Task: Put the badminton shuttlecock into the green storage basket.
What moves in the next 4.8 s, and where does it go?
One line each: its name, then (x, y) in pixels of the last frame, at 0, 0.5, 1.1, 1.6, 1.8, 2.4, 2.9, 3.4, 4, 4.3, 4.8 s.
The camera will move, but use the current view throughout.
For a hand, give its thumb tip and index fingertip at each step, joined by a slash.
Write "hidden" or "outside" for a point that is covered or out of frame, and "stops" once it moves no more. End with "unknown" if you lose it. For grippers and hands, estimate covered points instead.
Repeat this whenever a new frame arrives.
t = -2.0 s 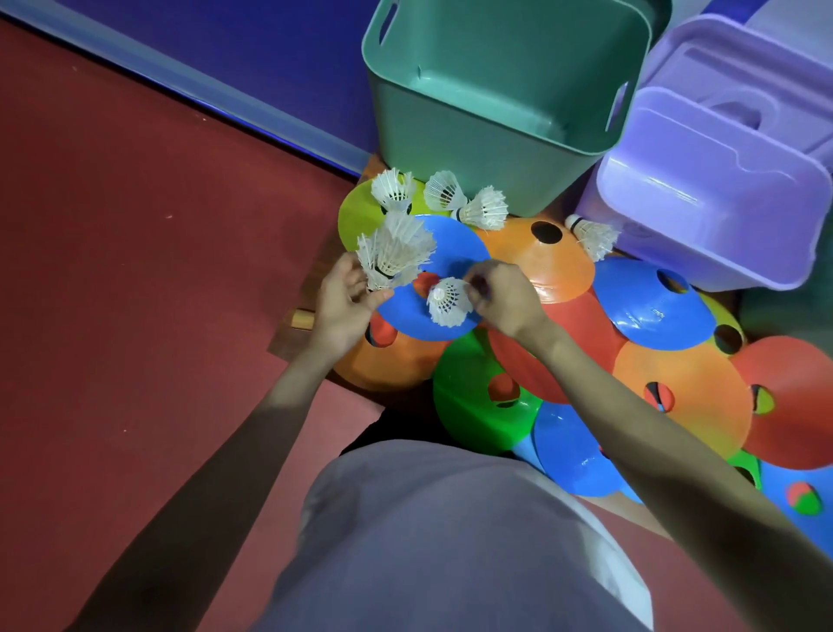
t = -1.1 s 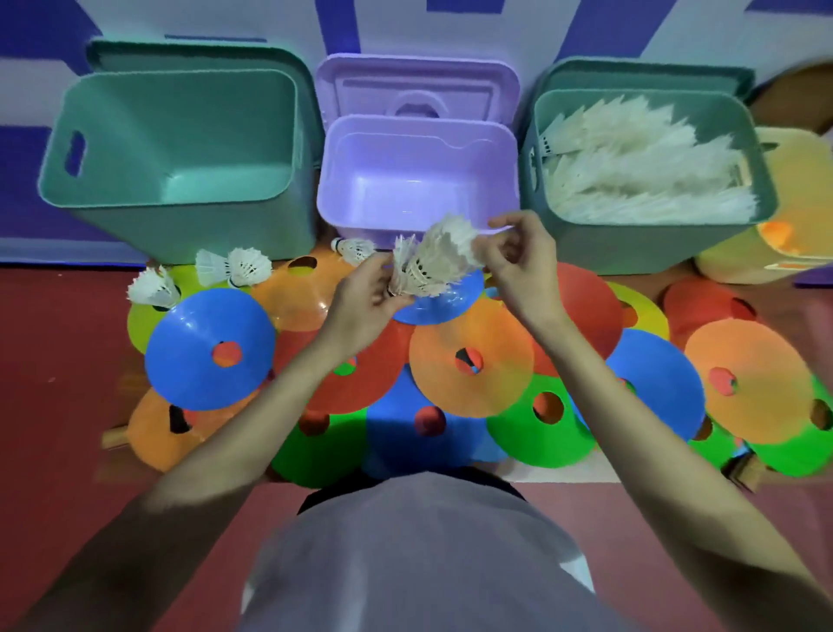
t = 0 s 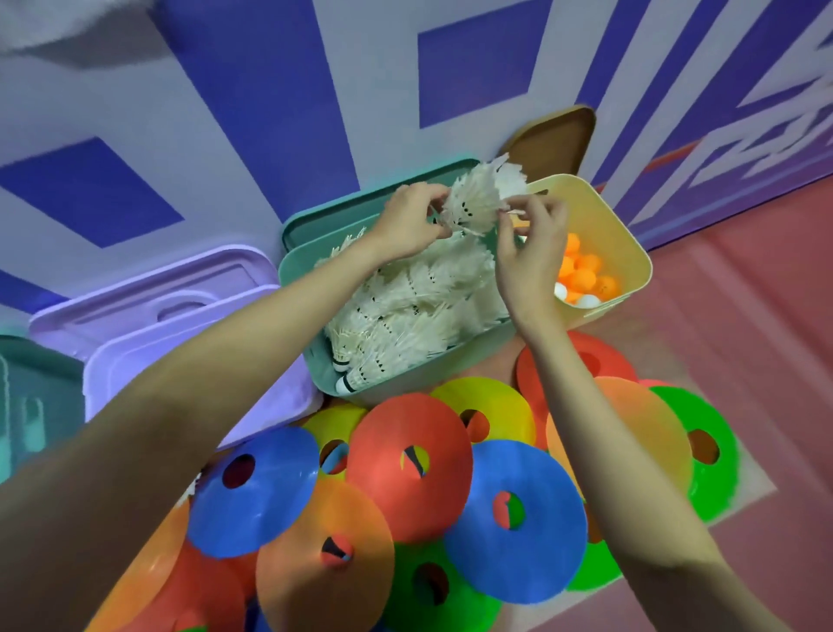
stack of white shuttlecocks: (476, 199) (443, 208) (439, 225) (401, 242) (357, 257) stops
white shuttlecock: (504, 180) (457, 193) hidden hidden hidden hidden hidden hidden hidden hidden hidden
white shuttlecock: (165, 482) (165, 482) (165, 482) (165, 482) (165, 482) (165, 482) (159, 481) (99, 528) outside outside outside
white shuttlecock: (32, 569) (32, 569) (32, 569) (32, 569) (32, 569) (32, 569) (32, 569) (39, 565) (8, 594) outside outside
left hand: (450, 233)/(452, 219) (416, 232)/(409, 218) (411, 240)/(413, 215) (358, 260)/(371, 238) (286, 310)/(292, 279) (75, 591)/(71, 559) outside (26, 599)/(3, 558) (5, 616)/outside outside outside
right hand: (505, 213)/(501, 207) (479, 206)/(477, 203) (468, 220)/(473, 195) (419, 263)/(429, 227) (356, 332)/(362, 302) (195, 533)/(184, 505) (146, 506)/(173, 494) (85, 553)/(104, 554) outside outside outside

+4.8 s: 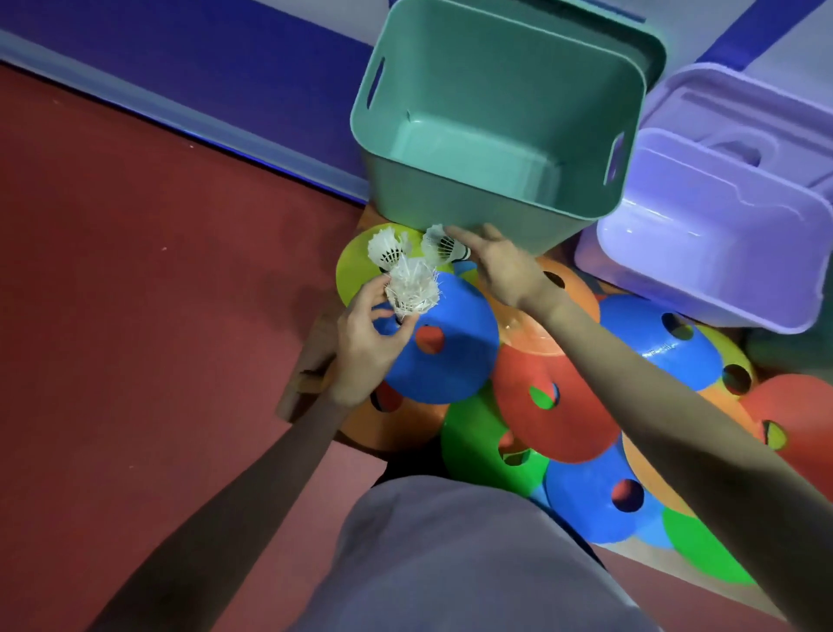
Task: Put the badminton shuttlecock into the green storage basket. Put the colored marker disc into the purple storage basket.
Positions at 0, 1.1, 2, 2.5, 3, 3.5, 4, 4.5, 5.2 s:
white shuttlecock: (411, 298) (425, 300) (346, 341) (409, 353) (660, 397) outside outside outside outside
white shuttlecock: (442, 245) (434, 264) (345, 299) (427, 314) (661, 358) outside hidden hidden hidden
white shuttlecock: (387, 248) (387, 248) (391, 250) (480, 288) (731, 364) outside outside outside outside
left hand: (417, 315)/(396, 276) (427, 312)/(407, 274) (358, 354)/(327, 327) (412, 373)/(398, 338) (675, 425)/(665, 374) outside outside outside outside
right hand: (488, 268)/(453, 226) (453, 282)/(451, 287) (406, 267)/(404, 258) (498, 319)/(492, 318) (753, 391)/(735, 397) outside outside outside outside

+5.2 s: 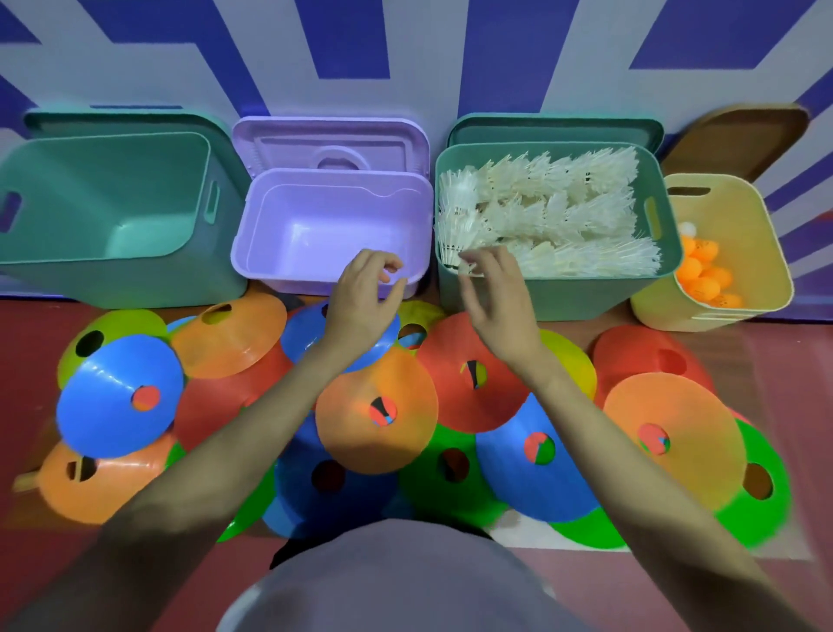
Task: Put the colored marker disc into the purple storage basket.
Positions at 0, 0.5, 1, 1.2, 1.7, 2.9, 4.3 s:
red marker disc: (469, 374) (473, 370) (501, 363) (494, 389) (488, 388) hidden hidden
blue marker disc: (536, 456) (536, 456) (536, 456) (536, 456) (556, 455) (508, 405) (513, 382)
orange marker disc: (673, 440) (673, 440) (673, 440) (673, 440) (673, 440) (673, 440) (610, 395)
left hand: (402, 276)/(399, 269) (407, 384)/(408, 365) (456, 382)/(432, 354) (456, 374)/(465, 372) (444, 383)/(454, 374) (462, 400)/(474, 397) (493, 377)/(501, 381)
right hand: (465, 273)/(464, 254) (511, 392)/(534, 381) (577, 399)/(571, 387) (566, 417)/(559, 408) (588, 470)/(620, 469) (565, 430)/(578, 415) (644, 478)/(640, 471)

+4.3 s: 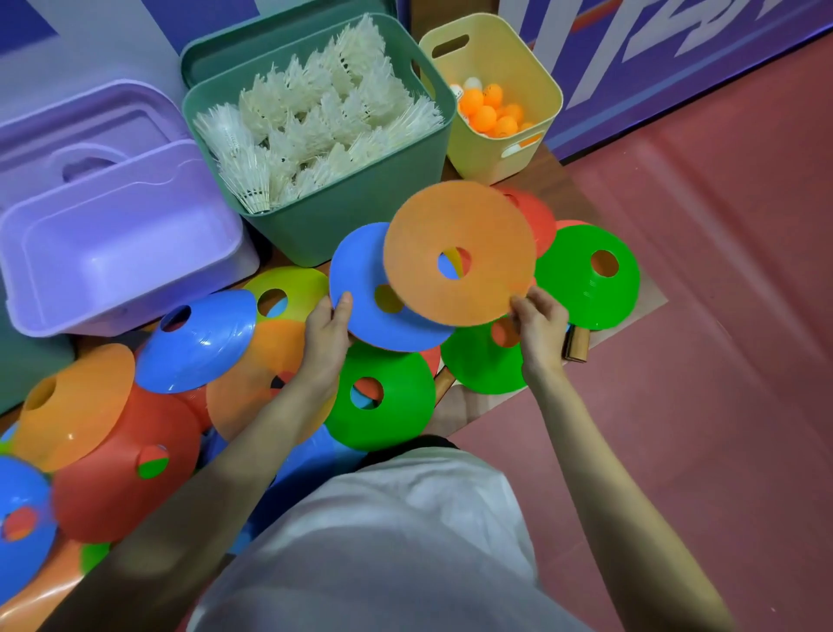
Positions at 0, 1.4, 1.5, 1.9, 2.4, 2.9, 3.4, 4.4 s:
orange marker disc: (458, 253) (342, 331) (332, 337) (303, 368) hidden hidden hidden hidden
green marker disc: (488, 354) (471, 357) (456, 362) (317, 383) (249, 440) (312, 415) (476, 313) (387, 317)
green marker disc: (590, 275) (590, 275) (590, 275) (590, 275) (590, 275) (590, 275) (590, 275) (496, 236)
left hand: (349, 291)/(360, 292) (294, 356)/(302, 342) (285, 363)/(293, 350) (282, 380)/(286, 371) (277, 403)/(289, 386) (309, 393)/(315, 380) (411, 328)/(416, 311) (342, 328)/(346, 317)
right hand: (516, 305)/(509, 301) (437, 382)/(498, 316) (431, 379)/(492, 314) (444, 348)/(440, 321) (395, 388)/(411, 348) (473, 357)/(494, 326) (568, 305)/(577, 270) (513, 266)/(523, 230)

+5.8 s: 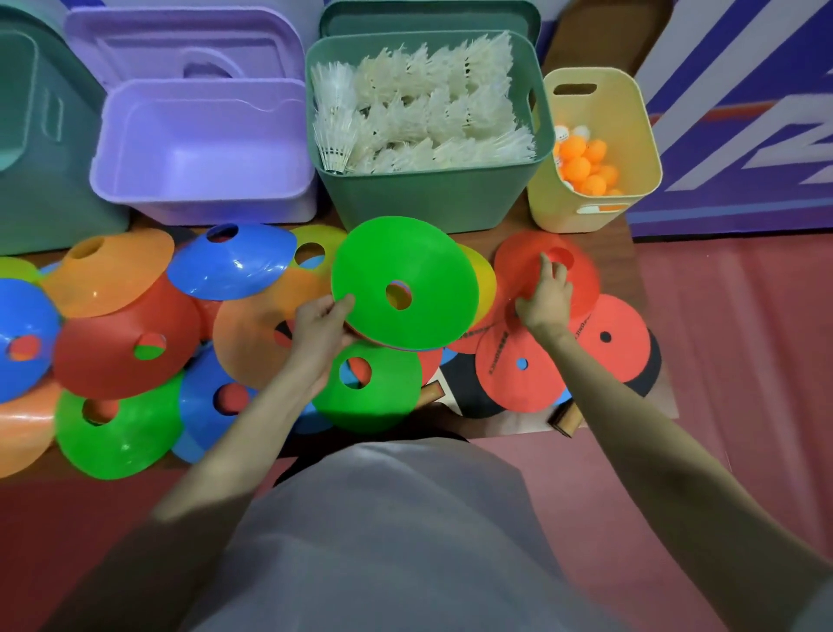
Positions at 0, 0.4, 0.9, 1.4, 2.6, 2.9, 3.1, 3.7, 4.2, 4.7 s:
green marker disc: (404, 283) (374, 277) (312, 284) (348, 355) (287, 364) (292, 363) (290, 362) hidden hidden hidden
red marker disc: (504, 272) (464, 271) (411, 270) (380, 275) (320, 292) (316, 303) (289, 306) hidden hidden hidden
yellow marker disc: (479, 281) (479, 281) (479, 281) (479, 281) (434, 267) (381, 243) (359, 277) (227, 234) (190, 126) (214, 152)
left hand: (352, 299)/(365, 303) (330, 294)/(341, 297) (318, 302)/(330, 302) (314, 304)/(330, 300) (269, 330)/(275, 322) (283, 330)/(290, 325) (278, 330)/(290, 323) (157, 258)/(169, 257) (111, 116)/(127, 157) (158, 163)/(137, 154)

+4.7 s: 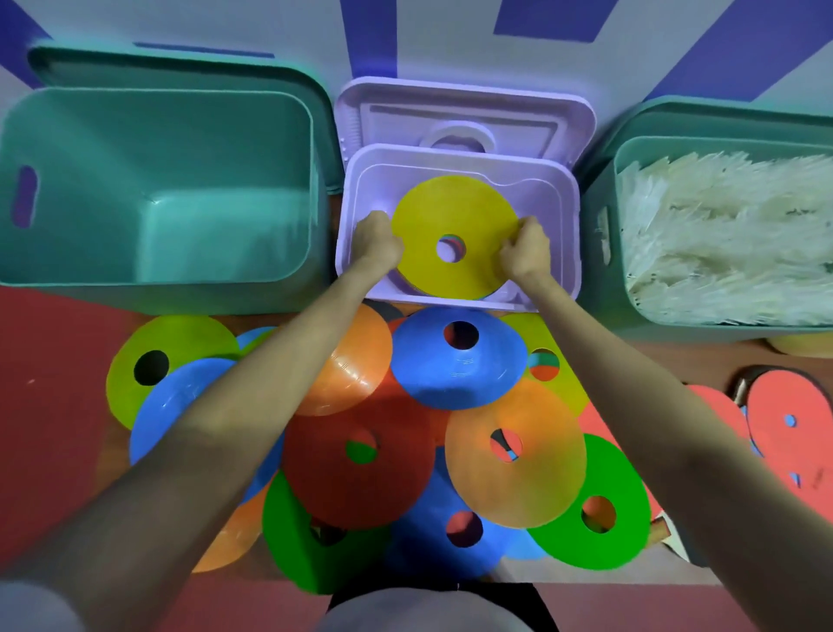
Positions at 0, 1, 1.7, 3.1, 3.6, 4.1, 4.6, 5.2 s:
blue marker disc: (458, 356) (452, 354) (508, 385) (389, 427) (429, 421) (449, 361) (421, 366) (382, 372)
orange marker disc: (515, 451) (515, 451) (515, 451) (573, 416) (510, 436) (465, 425) (437, 429) (420, 425)
yellow marker disc: (547, 362) (547, 362) (547, 362) (547, 362) (547, 362) (547, 362) (546, 392) (594, 429)
left hand: (386, 240)/(383, 238) (383, 339)/(394, 320) (426, 446)/(398, 401) (343, 490)/(340, 468) (446, 475)/(450, 468) (412, 461)/(423, 462) (375, 477)/(388, 476) (365, 470)/(378, 473)
right hand: (512, 243)/(518, 236) (461, 397)/(452, 331) (553, 458)/(548, 385) (663, 464)/(654, 459) (602, 454)/(601, 462) (573, 426)/(575, 404) (522, 439)/(561, 390) (578, 447)/(578, 439)

